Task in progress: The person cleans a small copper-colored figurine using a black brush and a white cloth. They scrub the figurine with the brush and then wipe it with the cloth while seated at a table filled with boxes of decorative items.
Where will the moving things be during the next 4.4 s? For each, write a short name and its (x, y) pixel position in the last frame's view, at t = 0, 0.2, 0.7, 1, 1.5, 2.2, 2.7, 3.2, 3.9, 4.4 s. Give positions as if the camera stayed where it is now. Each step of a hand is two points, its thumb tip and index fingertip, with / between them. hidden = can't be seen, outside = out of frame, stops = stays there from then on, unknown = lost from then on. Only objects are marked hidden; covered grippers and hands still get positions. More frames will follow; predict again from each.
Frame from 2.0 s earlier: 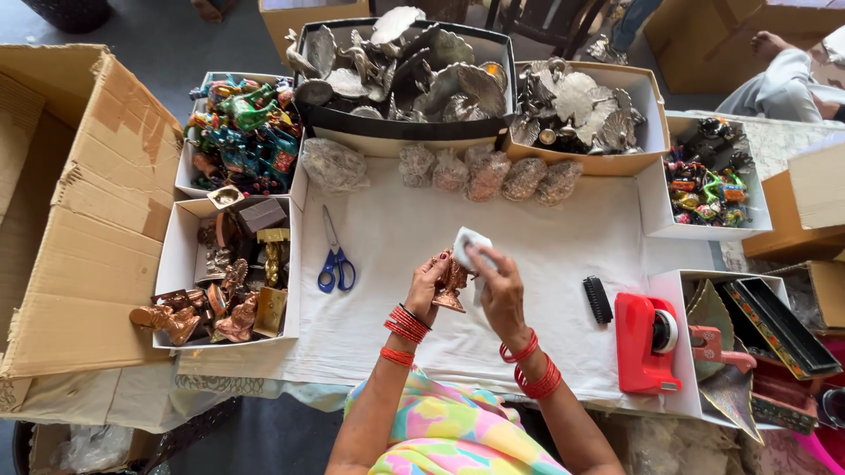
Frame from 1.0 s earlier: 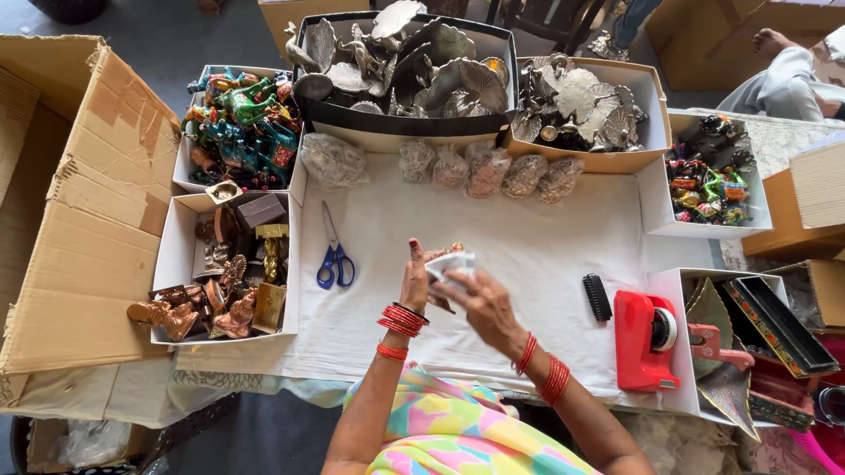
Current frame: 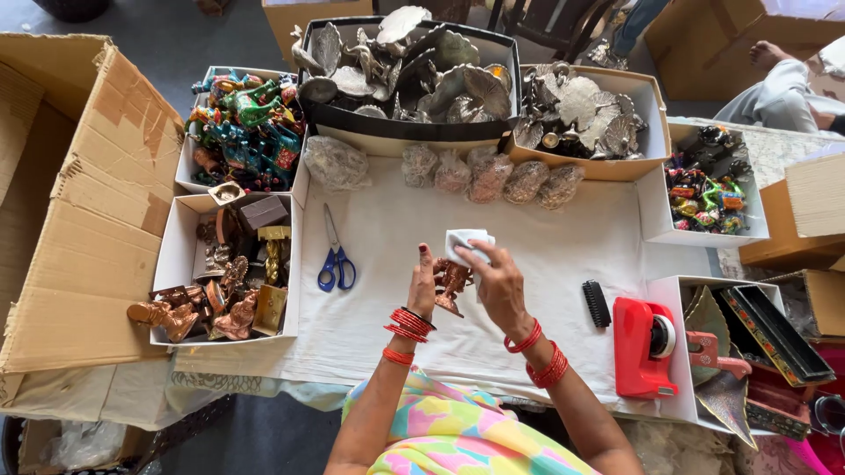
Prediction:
white cloth: (467, 245) (453, 270) (462, 259) (452, 278) (455, 274) (484, 242) (471, 260) (470, 257) (459, 269) (470, 261)
right hand: (480, 270)/(459, 254) (464, 299)/(438, 288) (470, 281)/(451, 271) (460, 302)/(441, 290) (465, 302)/(440, 291) (504, 261)/(487, 238) (481, 281)/(462, 267) (479, 276)/(463, 260) (467, 289)/(447, 284) (476, 281)/(462, 268)

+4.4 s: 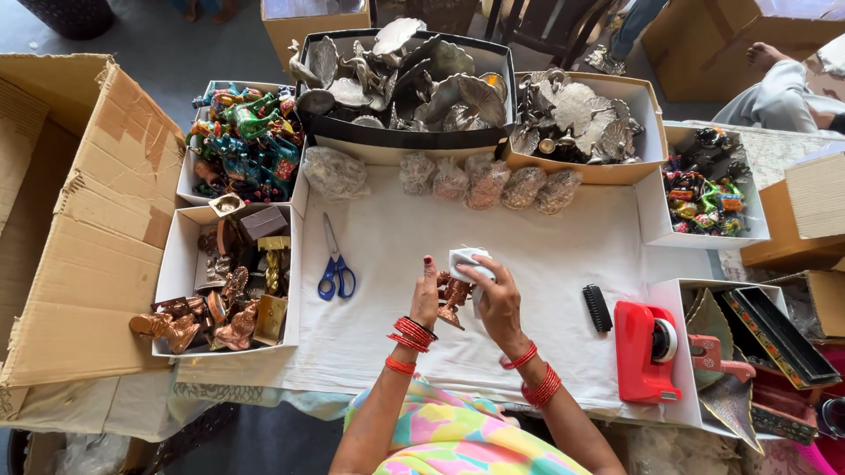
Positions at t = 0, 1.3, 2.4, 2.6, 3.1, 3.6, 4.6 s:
small copper figurine: (453, 293) (449, 293) (455, 292) (444, 274) (444, 292) (447, 268) (440, 243)
white cloth: (469, 264) (467, 261) (469, 255) (453, 295) (466, 275) (455, 277) (441, 241)
left hand: (423, 260)/(458, 278) (420, 259)/(452, 274) (444, 265)/(459, 268) (423, 258)/(443, 259) (432, 261)/(452, 268) (408, 249)/(452, 253) (405, 217)/(441, 233)
right hand: (475, 284)/(461, 271) (480, 282)/(463, 260) (486, 277)/(470, 250) (472, 314)/(451, 295) (478, 300)/(464, 278) (473, 295)/(456, 279) (441, 264)/(426, 251)

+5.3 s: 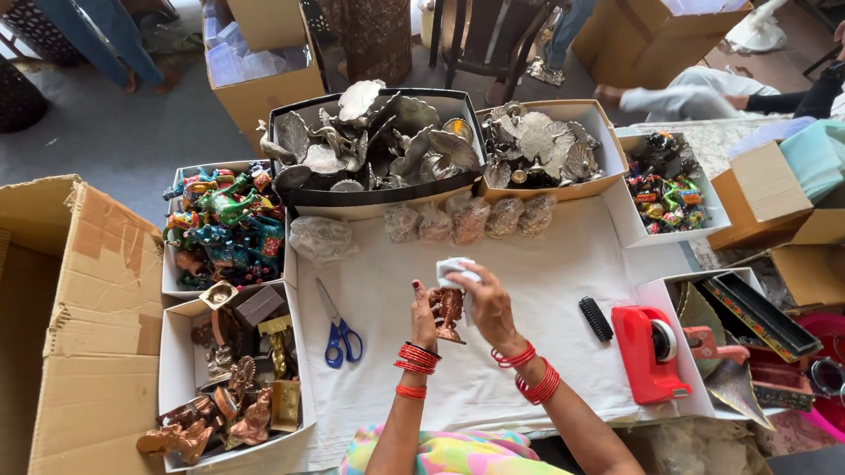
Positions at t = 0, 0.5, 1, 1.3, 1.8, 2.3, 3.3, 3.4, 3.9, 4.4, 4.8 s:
small copper figurine: (448, 309) (464, 309) (471, 312) (466, 317) (471, 319) (470, 319) (469, 310) (469, 310) (491, 318) (484, 327) (468, 310)
white cloth: (456, 273) (477, 278) (486, 285) (478, 289) (481, 286) (483, 292) (493, 346) (490, 347) (505, 294) (497, 312) (484, 329)
left hand: (412, 285)/(449, 291) (437, 281)/(466, 292) (439, 281)/(470, 289) (436, 279)/(472, 290) (438, 289)/(473, 298) (445, 288)/(469, 294) (457, 299)/(454, 289) (458, 299)/(451, 284) (481, 297)/(493, 317) (465, 297)/(491, 306) (449, 296)/(471, 300)
right hand: (467, 284)/(454, 273) (487, 294)/(472, 279) (498, 303)/(480, 285) (487, 309)/(471, 301) (489, 302)/(475, 292) (494, 314)/(477, 298) (487, 327)/(481, 303) (491, 330)/(485, 305) (517, 306)/(513, 282) (510, 324)/(493, 311) (502, 341)/(481, 330)

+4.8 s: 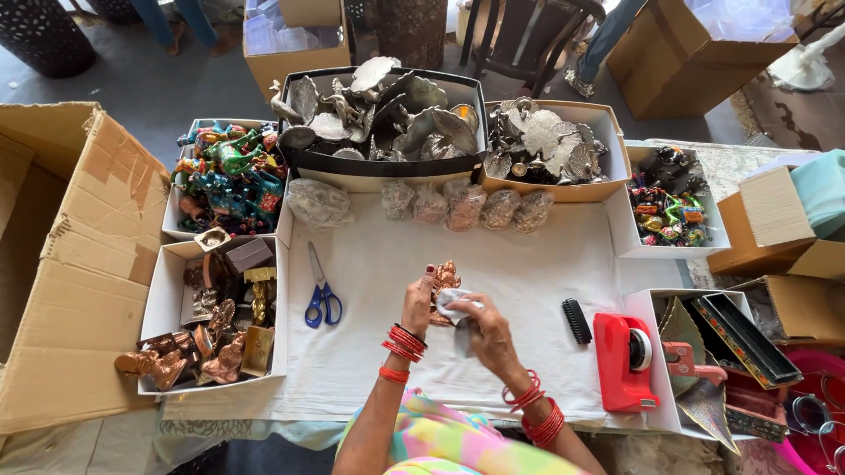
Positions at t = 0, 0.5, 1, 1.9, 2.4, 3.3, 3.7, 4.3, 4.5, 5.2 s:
small copper figurine: (445, 286) (445, 280) (444, 280) (434, 287) (443, 301) (452, 304) (451, 305) (452, 301) (455, 313) (447, 322)
white cloth: (456, 305) (448, 304) (445, 306) (465, 295) (456, 288) (462, 274) (461, 269) (455, 306) (475, 278) (454, 294)
left hand: (428, 269)/(450, 279) (427, 269)/(445, 267) (424, 269)/(445, 269) (411, 269)/(434, 268) (430, 276)/(448, 278) (442, 283)/(454, 283) (442, 281)/(455, 280) (442, 283)/(456, 287) (446, 287)/(458, 287) (446, 290)/(458, 285)
right hand: (472, 320)/(452, 305) (460, 320)/(442, 304) (460, 320)/(439, 306) (481, 311)/(466, 290) (467, 307)/(456, 282) (475, 294)/(465, 270) (472, 285)/(457, 272) (467, 325)/(447, 322) (487, 299)/(471, 292) (467, 315)/(452, 312)

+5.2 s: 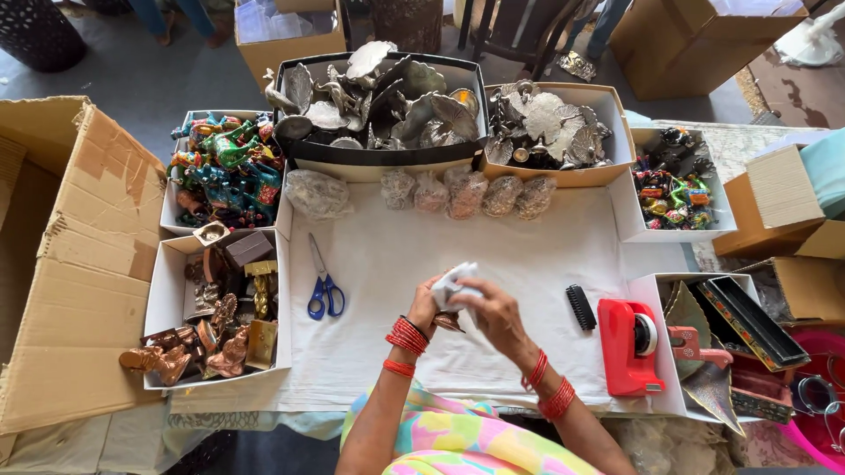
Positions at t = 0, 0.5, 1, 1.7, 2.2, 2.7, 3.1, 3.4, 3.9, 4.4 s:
small copper figurine: (448, 313) (453, 308) (455, 303) (453, 289) (443, 282) (445, 284) (444, 276) (438, 280) stops
white cloth: (454, 285) (465, 274) (471, 268) (488, 275) (456, 304) (453, 307) (449, 301) stops
left hand: (446, 281)/(458, 276) (448, 280)/(461, 284) (449, 280)/(462, 284) (430, 262)/(459, 271) (413, 261)/(446, 269) (419, 269)/(442, 276) (417, 264)/(440, 269) (414, 262)/(439, 263) (404, 263)/(436, 270) (400, 265)/(437, 272)
right hand: (467, 305)/(452, 303) (476, 295)/(459, 287) (487, 284)/(471, 274) (502, 282)/(493, 264) (470, 321)/(450, 308) (467, 323)/(449, 311) (463, 320)/(441, 310) (463, 317)/(451, 299) stops

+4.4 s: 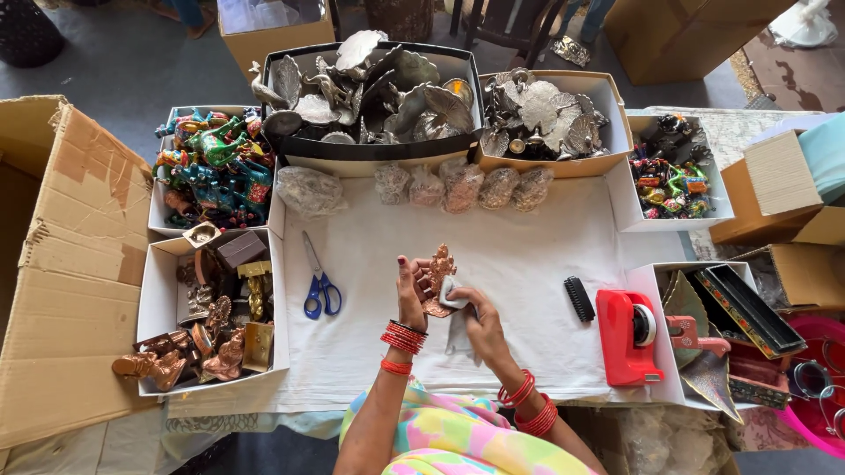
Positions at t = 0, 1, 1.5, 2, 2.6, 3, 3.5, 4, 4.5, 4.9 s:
left hand: (398, 259)/(435, 266) (439, 270)/(443, 262) (435, 267)/(441, 262) (430, 262)/(436, 257) (434, 267)/(438, 259) (437, 270)/(439, 264) (440, 270)/(445, 265) (436, 269)/(439, 263) (433, 265)/(434, 259) (441, 266)/(445, 261)

